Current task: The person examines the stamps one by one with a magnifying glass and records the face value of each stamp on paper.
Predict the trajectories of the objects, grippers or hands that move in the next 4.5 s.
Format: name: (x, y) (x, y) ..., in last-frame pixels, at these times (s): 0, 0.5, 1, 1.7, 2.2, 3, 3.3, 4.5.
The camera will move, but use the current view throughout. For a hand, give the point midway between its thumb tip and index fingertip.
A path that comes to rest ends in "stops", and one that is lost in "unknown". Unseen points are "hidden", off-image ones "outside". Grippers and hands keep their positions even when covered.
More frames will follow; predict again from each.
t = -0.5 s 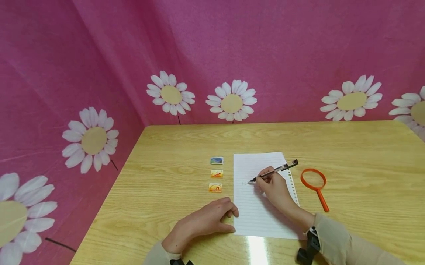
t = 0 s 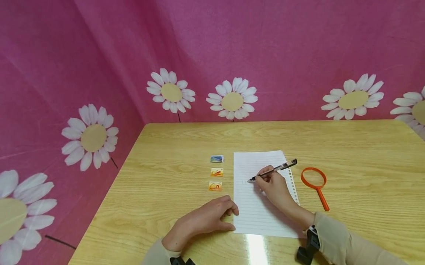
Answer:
black ballpoint pen: (273, 171) (273, 170) (274, 171) (277, 171) (281, 171) (295, 171) (302, 171) (353, 173)
right hand: (258, 176) (259, 174) (259, 174) (261, 174) (263, 174) (275, 171) (281, 171) (321, 168)

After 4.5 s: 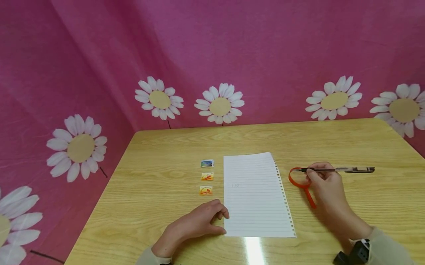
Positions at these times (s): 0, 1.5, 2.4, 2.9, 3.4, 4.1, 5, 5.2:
black ballpoint pen: (335, 170) (365, 173) (349, 173) (350, 174) (341, 186) (339, 192) stops
right hand: (306, 167) (335, 166) (345, 159) (346, 161) (330, 170) (325, 177) (321, 178) (318, 179)

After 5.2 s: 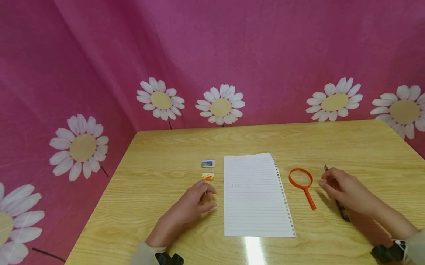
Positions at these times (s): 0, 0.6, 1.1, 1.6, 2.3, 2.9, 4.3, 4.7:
orange magnifying glass: (305, 188) (305, 188) (305, 188) (305, 188) (305, 188) (305, 186) (297, 173) (292, 175)
left hand: (218, 197) (208, 178) stops
right hand: (318, 180) (310, 192) (308, 201) (305, 199) (307, 196) (311, 193) (306, 179) (302, 180)

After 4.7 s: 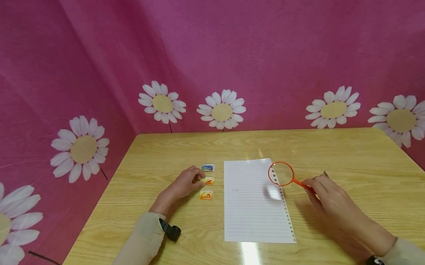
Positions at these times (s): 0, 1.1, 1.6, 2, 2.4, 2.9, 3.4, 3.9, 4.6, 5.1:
orange magnifying glass: (294, 180) (273, 181) (257, 181) (251, 182) (242, 182) (233, 183) (226, 185) stops
right hand: (303, 185) (283, 183) (268, 183) (261, 183) (252, 183) (243, 183) (237, 184) stops

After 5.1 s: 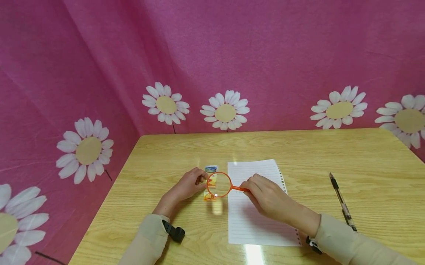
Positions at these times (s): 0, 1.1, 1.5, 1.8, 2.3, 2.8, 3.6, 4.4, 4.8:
orange magnifying glass: (232, 187) (251, 185) (264, 183) (275, 182) (294, 181) (309, 182) (319, 181) (319, 188) (319, 191)
right hand: (243, 186) (262, 186) (274, 184) (285, 184) (306, 185) (320, 185) (329, 186) (327, 191) (325, 195)

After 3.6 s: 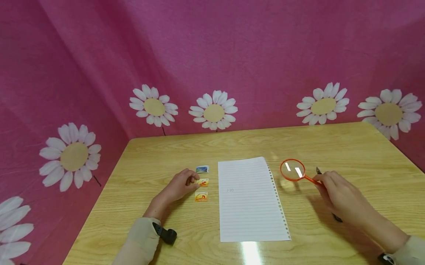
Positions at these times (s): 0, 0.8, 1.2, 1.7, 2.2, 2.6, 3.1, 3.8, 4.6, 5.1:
orange magnifying glass: (305, 176) (306, 182) (306, 185) (302, 188) (300, 192) stops
left hand: (202, 180) (202, 181) (202, 180) (202, 180) (202, 180) (203, 180) (208, 187) (221, 205) (226, 220) (226, 221)
right hand: (314, 180) (312, 185) (311, 189) (310, 199) (306, 204) (304, 201) (309, 187) (315, 175) stops

